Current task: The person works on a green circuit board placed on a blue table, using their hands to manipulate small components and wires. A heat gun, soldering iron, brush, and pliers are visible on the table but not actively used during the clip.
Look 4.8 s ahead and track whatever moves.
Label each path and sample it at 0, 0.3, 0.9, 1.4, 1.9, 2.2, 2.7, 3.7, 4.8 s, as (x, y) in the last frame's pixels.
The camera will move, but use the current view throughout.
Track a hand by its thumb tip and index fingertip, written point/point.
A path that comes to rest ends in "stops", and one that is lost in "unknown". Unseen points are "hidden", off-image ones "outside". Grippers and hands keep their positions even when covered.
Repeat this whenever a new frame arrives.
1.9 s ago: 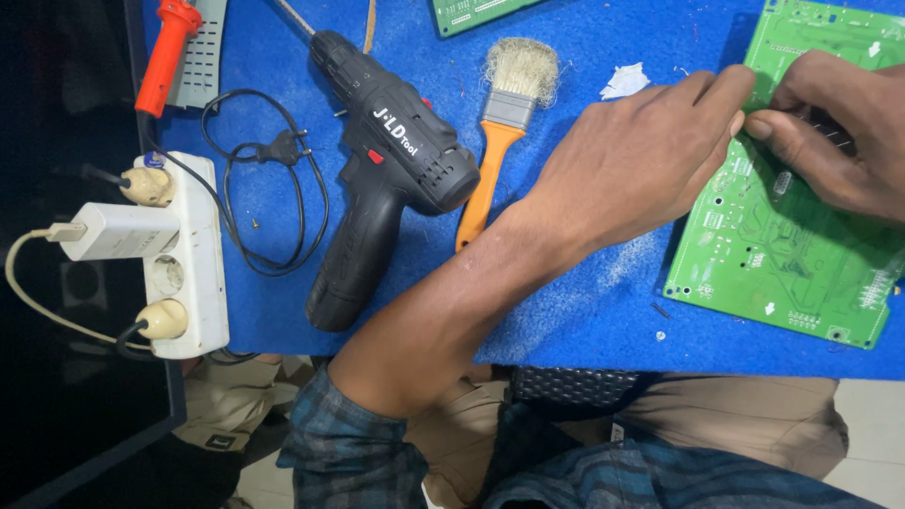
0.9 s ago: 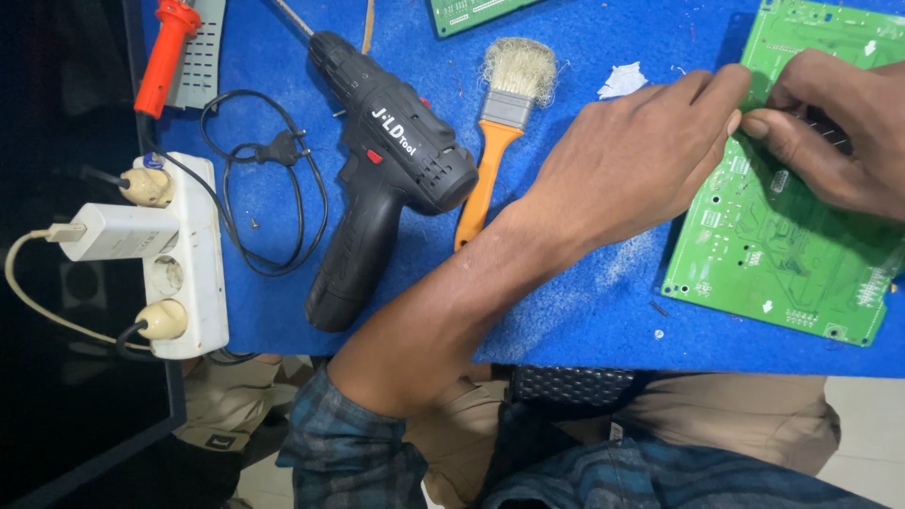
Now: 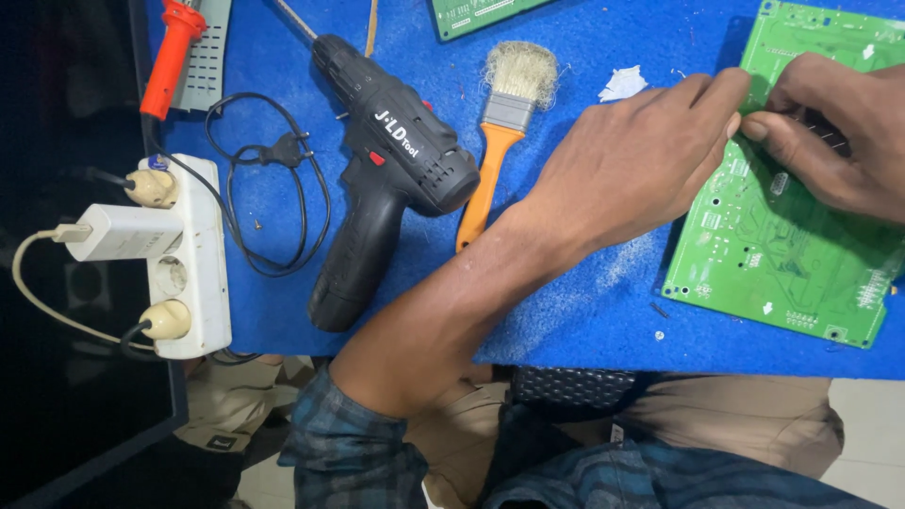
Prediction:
right hand: (749, 123)/(780, 124) (749, 124)/(781, 126) (748, 124)/(782, 124) (748, 124)/(781, 124) (750, 123)/(783, 123) (748, 124)/(780, 124) (750, 125)/(779, 127) (753, 136)/(783, 143) (747, 132)/(779, 134)

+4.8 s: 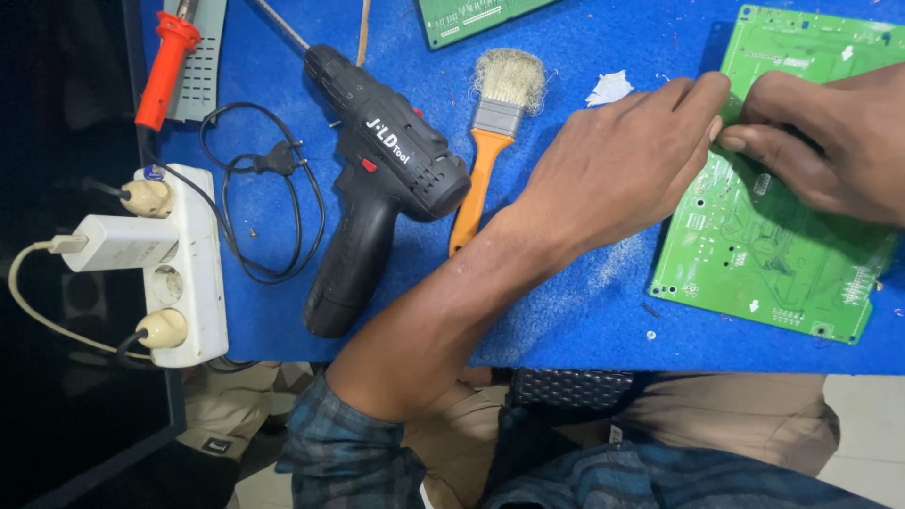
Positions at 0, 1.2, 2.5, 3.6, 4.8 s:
large green circuit board: (783, 185) (776, 191) (774, 191) (773, 191) (747, 212)
left hand: (712, 131)/(701, 116) (691, 138)/(701, 119) (687, 138)/(703, 118) (681, 140)/(701, 119) (693, 125)/(702, 140)
right hand: (731, 133)/(762, 134) (729, 132)/(764, 137) (729, 133)/(759, 138) (730, 134)/(761, 137) (779, 116)/(806, 121)

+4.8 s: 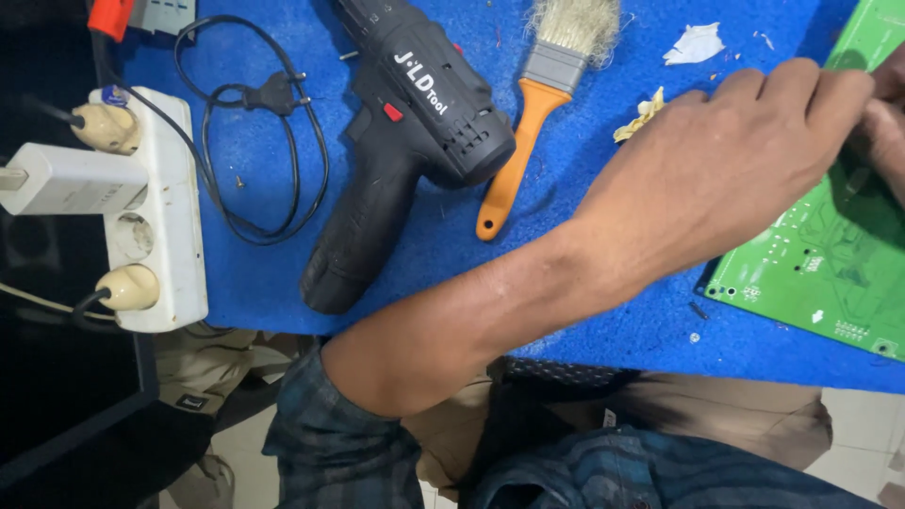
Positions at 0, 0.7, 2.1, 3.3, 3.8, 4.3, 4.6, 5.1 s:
large green circuit board: (846, 212) (859, 195) (892, 183) outside outside outside outside outside
left hand: (794, 100)/(808, 120) (776, 113)/(812, 107) (812, 117)/(802, 91) (830, 110)/(797, 93) (825, 111)/(794, 95) (835, 109)/(791, 110) (827, 102)/(796, 109) (862, 78)/(796, 82)
right hand: (841, 100)/(869, 109) (832, 109)/(853, 109) (818, 131)/(836, 143) (832, 103)/(854, 106) (823, 117)/(862, 118) outside outside outside

